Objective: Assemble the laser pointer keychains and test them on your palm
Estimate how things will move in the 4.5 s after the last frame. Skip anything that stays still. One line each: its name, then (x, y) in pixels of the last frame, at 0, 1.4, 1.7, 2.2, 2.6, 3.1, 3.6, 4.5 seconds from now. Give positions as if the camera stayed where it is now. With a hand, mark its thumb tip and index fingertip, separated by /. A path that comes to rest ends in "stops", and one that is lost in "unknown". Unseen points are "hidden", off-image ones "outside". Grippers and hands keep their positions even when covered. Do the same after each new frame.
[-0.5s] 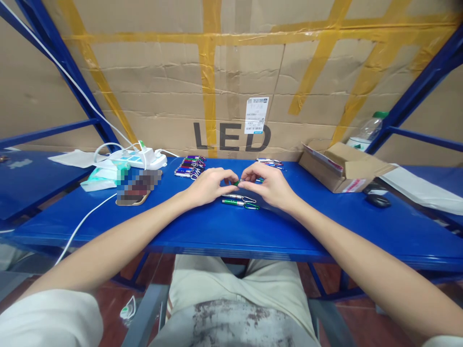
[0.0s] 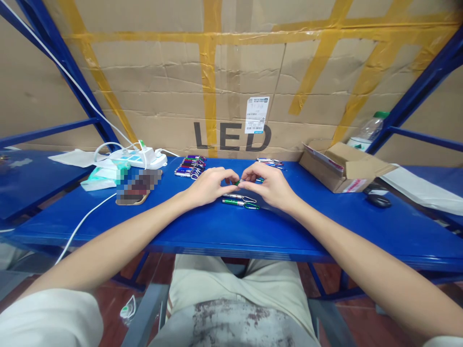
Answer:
right hand: (239, 183)/(243, 183) (241, 182)/(246, 171) (249, 171)/(248, 169) (246, 179)/(238, 176) (250, 177)/(240, 172) (248, 181)/(238, 178) (248, 185)/(244, 187) (245, 179)/(247, 178)

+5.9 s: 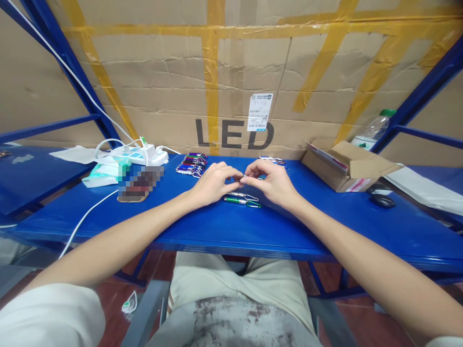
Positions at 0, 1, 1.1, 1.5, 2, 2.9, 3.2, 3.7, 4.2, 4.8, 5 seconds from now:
right hand: (240, 177)/(247, 179) (244, 179)/(242, 179) (245, 177)/(242, 178) (249, 173)/(245, 174) (253, 178)/(246, 178) (253, 182)/(252, 182) (252, 183)/(251, 185) (253, 185)/(251, 186) (250, 171)/(249, 171) (245, 176)/(245, 175) (245, 175)/(245, 175)

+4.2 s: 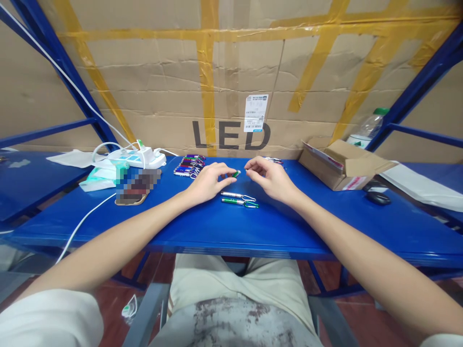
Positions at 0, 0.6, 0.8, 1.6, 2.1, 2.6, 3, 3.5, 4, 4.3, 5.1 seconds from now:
left hand: (237, 179)/(238, 175) (238, 181)/(239, 177) (238, 181)/(240, 178) (236, 178)/(238, 175) (234, 176)/(238, 173) (234, 177)/(239, 174) (236, 178)/(241, 174) (237, 178)/(240, 177) (237, 181)/(239, 179) (238, 180)/(235, 179) (237, 175)/(231, 186)
right hand: (246, 172)/(246, 171) (242, 176)/(242, 175) (242, 176)/(242, 176) (255, 168)/(252, 169) (254, 178)/(252, 180) (246, 172)/(247, 173) (245, 173)/(246, 175) (244, 176)/(244, 179) (241, 179)/(244, 181) (239, 178)/(243, 181) (244, 176)/(245, 181)

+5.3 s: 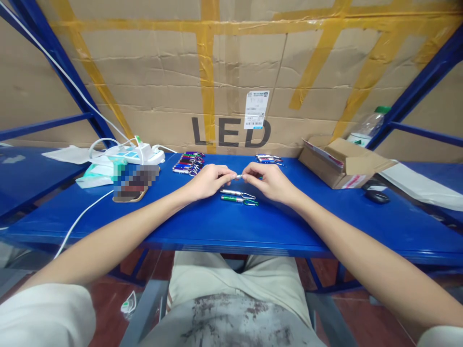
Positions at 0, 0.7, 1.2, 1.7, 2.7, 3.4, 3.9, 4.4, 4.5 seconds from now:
left hand: (238, 175)/(231, 185) (238, 177)/(241, 171) (237, 177)/(239, 177) (238, 177)/(236, 182) (238, 176)/(240, 177) (237, 180)/(236, 174) (237, 174)/(239, 180) (238, 177)/(240, 177) (238, 178)/(240, 176)

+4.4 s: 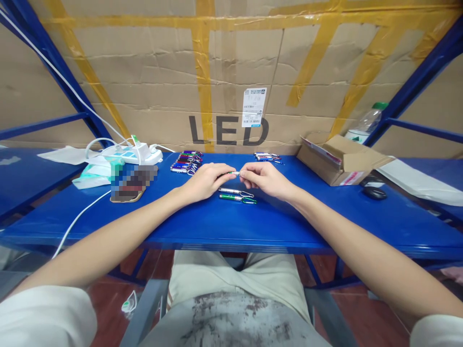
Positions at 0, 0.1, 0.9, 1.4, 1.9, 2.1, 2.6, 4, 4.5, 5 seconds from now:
right hand: (239, 174)/(244, 183) (239, 174)/(244, 183) (240, 173)/(245, 183) (238, 170)/(246, 174) (240, 173)/(243, 177) (238, 175)/(243, 179) (237, 174)/(243, 177) (238, 171)/(243, 173) (239, 173)/(242, 176) (238, 174)/(241, 177)

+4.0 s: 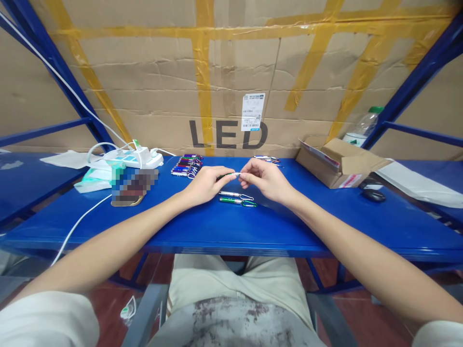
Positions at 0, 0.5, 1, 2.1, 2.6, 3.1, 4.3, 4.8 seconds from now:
green laser pointer body: (234, 174) (233, 177) (234, 177) (233, 175) (233, 177) (234, 178) (223, 175) (223, 174)
right hand: (238, 174)/(243, 177) (239, 176)/(242, 179) (237, 178)/(241, 180) (238, 175)/(242, 177) (237, 177)/(243, 180) (238, 178)/(245, 182) (257, 173)/(255, 172) (257, 178)/(257, 180)

